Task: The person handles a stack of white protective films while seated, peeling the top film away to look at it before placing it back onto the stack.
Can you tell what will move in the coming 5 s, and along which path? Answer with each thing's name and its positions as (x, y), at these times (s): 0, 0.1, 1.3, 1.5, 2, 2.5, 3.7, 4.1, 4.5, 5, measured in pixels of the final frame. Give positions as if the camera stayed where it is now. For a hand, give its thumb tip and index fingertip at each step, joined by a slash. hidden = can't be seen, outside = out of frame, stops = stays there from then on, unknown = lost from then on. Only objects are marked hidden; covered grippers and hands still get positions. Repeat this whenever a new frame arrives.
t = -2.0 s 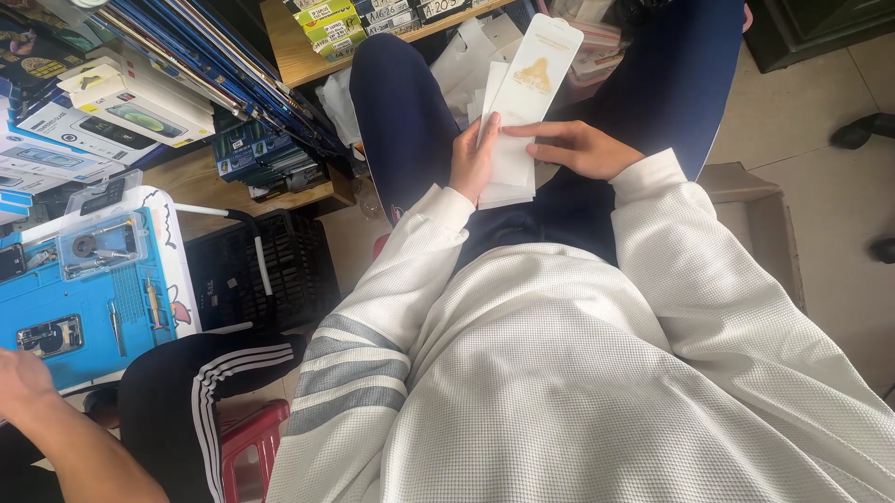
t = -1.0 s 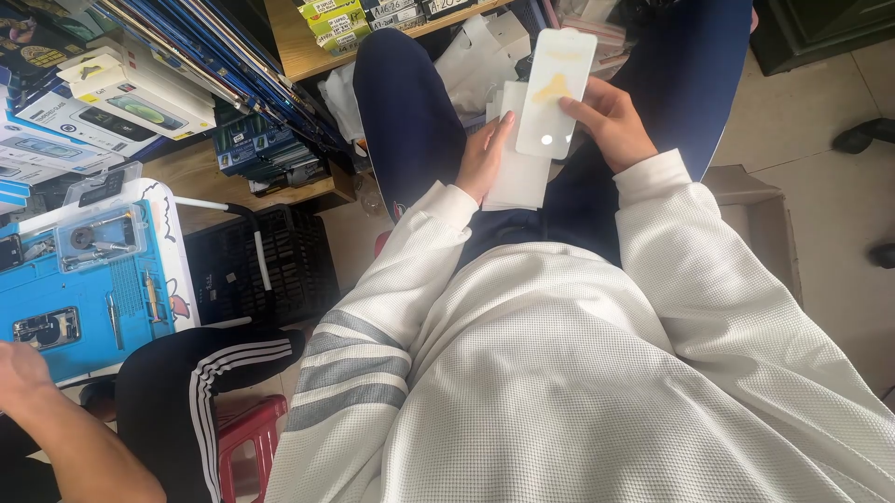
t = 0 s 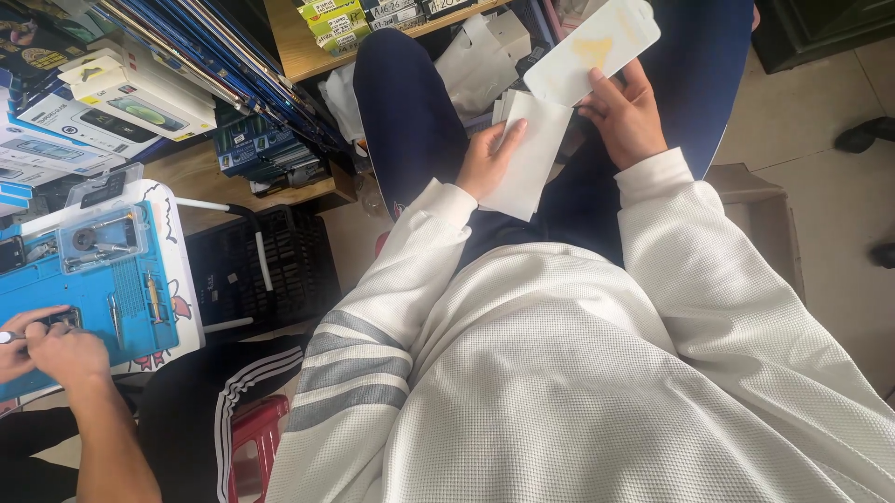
screen protector with gold logo: (592, 52) (588, 56) (530, 124) hidden hidden hidden hidden hidden hidden hidden
white paper sleeve: (526, 155) (526, 154) (521, 155) (521, 154) (533, 139) (645, 94) (758, 315) (751, 308) hidden hidden
left hand: (523, 125)/(534, 131) (522, 124)/(532, 134) (519, 120)/(534, 126) (516, 120)/(532, 123) (521, 120)/(533, 120) (522, 120)/(541, 124) (530, 125)/(542, 131) (519, 141)/(543, 129) (512, 147)/(532, 134) (517, 134)/(521, 113)
right hand: (592, 72)/(595, 46) (586, 74)/(588, 49) (553, 105)/(551, 85) (544, 119)/(546, 101) (554, 106)/(561, 94) (697, 74)/(727, 88) (784, 331)/(797, 338) (755, 334)/(762, 341) (811, 115)/(811, 119) (549, 94)/(549, 89)

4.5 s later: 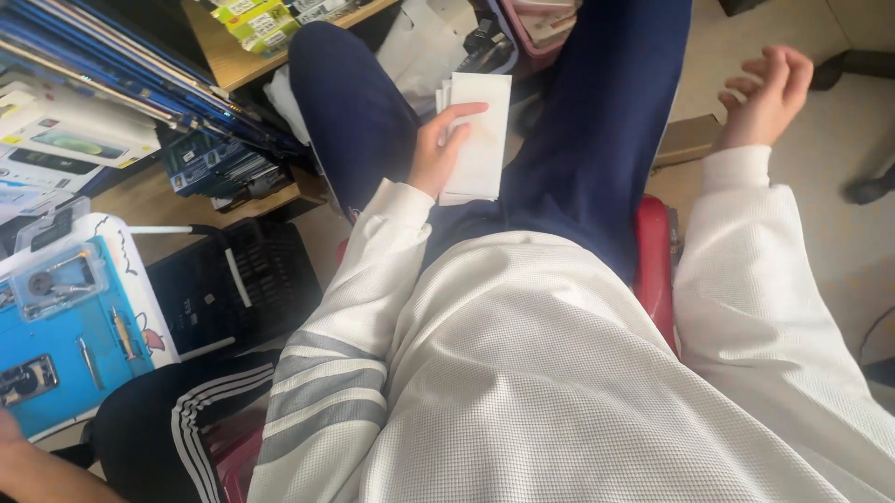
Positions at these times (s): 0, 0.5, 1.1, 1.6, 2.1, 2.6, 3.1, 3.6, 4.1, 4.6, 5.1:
stack of white and translucent film sleeves: (470, 141) (452, 134) (406, 103) (321, 74) (300, 78) (331, 75) (446, 126) (449, 128) (442, 126) (456, 145) (456, 152)
white paper sleeve: (475, 136) (475, 124) (485, 80) (471, 102) (470, 103) (470, 104) (471, 121) (468, 123) (484, 90) (480, 96) (480, 110)
left hand: (466, 128)/(485, 111) (468, 114)/(469, 91) (400, 76)/(331, 37) (293, 66)/(291, 58) (259, 90)/(279, 54) (294, 69)/(303, 60) (451, 99)/(457, 98) (456, 106)/(458, 99) (433, 91)/(417, 71) (471, 101)/(475, 108) (477, 114)/(473, 132)
right hand: (771, 54)/(772, 58) (495, 67)/(495, 61) (526, 38)/(527, 34) (504, 56)/(504, 52) (504, 57)/(505, 55) (504, 56)/(505, 53) (492, 66)/(496, 66) (484, 78)/(492, 76) (519, 39)/(520, 40) (512, 45)/(515, 38) (508, 55)/(503, 62)

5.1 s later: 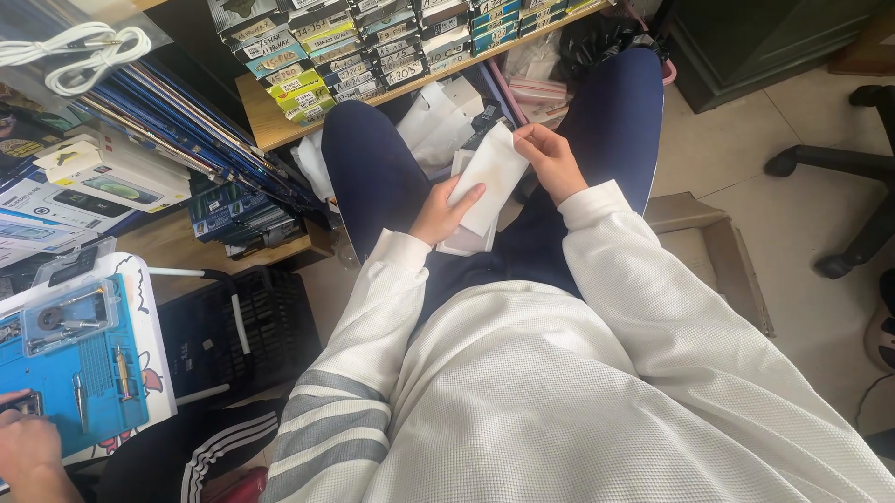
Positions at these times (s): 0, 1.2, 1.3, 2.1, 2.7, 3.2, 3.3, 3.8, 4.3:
screen protector with gold logo: hidden (519, 124) (510, 131) (487, 132) (497, 139) (496, 138) (497, 137) stops
white paper sleeve: (488, 179) (473, 170) (474, 177) (466, 179) (472, 182) stops
left hand: (487, 182)/(482, 197) (463, 168)/(474, 174) (471, 172)/(480, 180) (459, 165)/(470, 171) (465, 173)/(476, 171) (464, 171)/(476, 174) stops
right hand: (513, 137)/(508, 142) (547, 107)/(533, 106) (536, 111)/(525, 104) (483, 170)/(466, 144) (526, 118)/(528, 83) (478, 186)/(455, 158) (480, 178)/(456, 162) (498, 147)/(492, 111) (501, 144)/(495, 108)

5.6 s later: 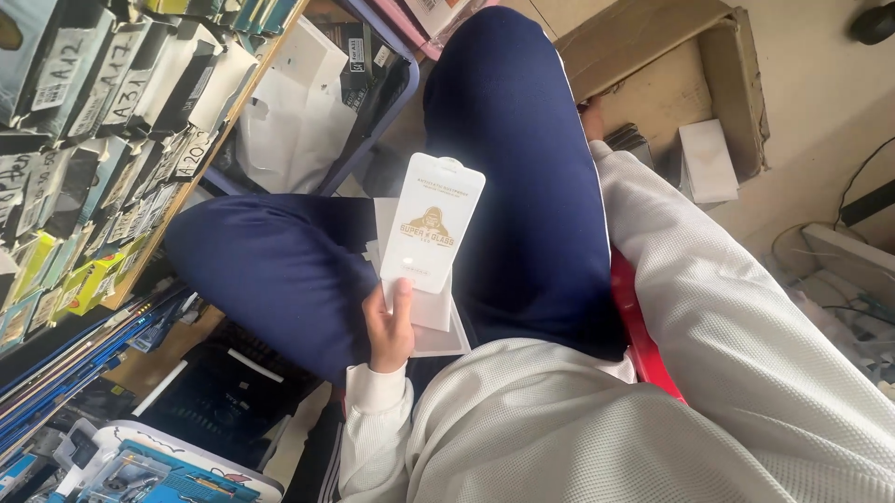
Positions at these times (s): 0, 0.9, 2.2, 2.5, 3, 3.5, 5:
stack of white and translucent film sleeves: (424, 305) (412, 320) (394, 384) (398, 403) (395, 394) stops
screen protector with gold logo: (432, 224) (415, 235) (362, 370) (376, 378) (374, 386) (381, 384) (369, 370)
white paper sleeve: (414, 272) (401, 288) (373, 369) (383, 387) (380, 379) stops
shallow cardboard box: (663, 109) (647, 83) (661, 481) stops
left hand: (419, 277)/(417, 273) (397, 292)/(408, 302) (361, 389)/(373, 354) (369, 415)/(382, 366) (364, 403)/(380, 362) (371, 402)/(386, 361) (362, 401)/(378, 360)
right hand: (564, 103)/(584, 92) (551, 66)/(558, 51) (402, 421)/(360, 396) (407, 386)/(386, 343) (389, 445)/(346, 400) (387, 435)/(344, 398) (407, 388)/(372, 333)

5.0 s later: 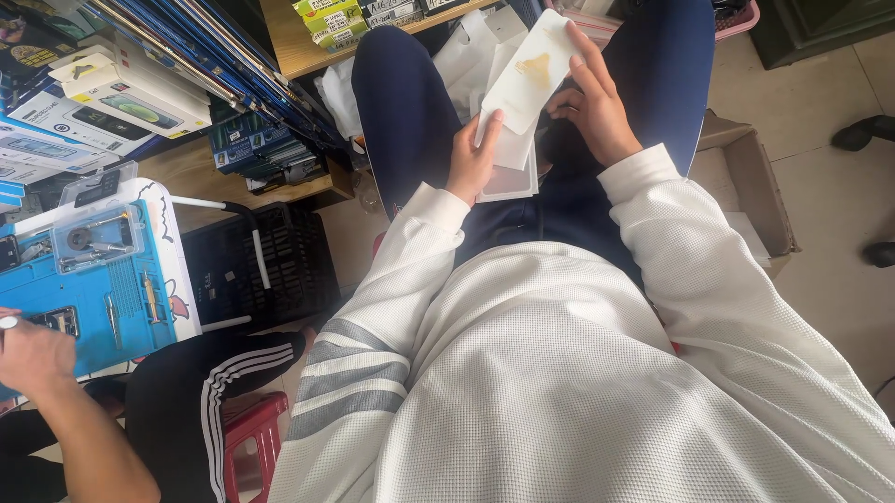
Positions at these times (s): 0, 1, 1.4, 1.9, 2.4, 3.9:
right hand: (573, 59)/(567, 27) (575, 58)/(586, 16) (517, 129)/(492, 105) (576, 58)/(591, 14) (526, 109)/(496, 104) (554, 77)/(548, 64)

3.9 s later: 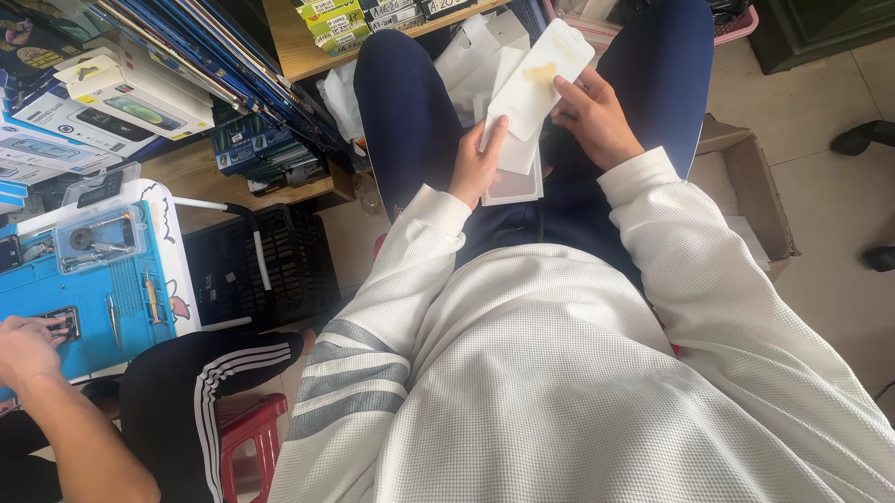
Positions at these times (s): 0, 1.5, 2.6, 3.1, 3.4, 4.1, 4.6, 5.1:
screen protector with gold logo: (540, 78) (602, 36) (569, 65) (553, 83) (529, 116) hidden hidden hidden
white paper sleeve: (515, 120) (527, 150) (526, 151) (526, 151) (522, 149) (566, 90) (794, 168) (751, 254)
left hand: (504, 118)/(516, 126) (521, 130)/(527, 148) (521, 129)/(529, 146) (520, 129)/(531, 137) (515, 124)/(527, 131) (503, 117)/(522, 137) (513, 126)/(536, 134) (517, 125)/(540, 134)
right hand: (555, 80)/(548, 68) (616, 41)/(617, 26) (580, 63)/(567, 54) (560, 80)/(583, 28) (549, 98)/(542, 77) (605, 59)/(611, 60) (837, 189)/(831, 195) (777, 305)/(767, 298)

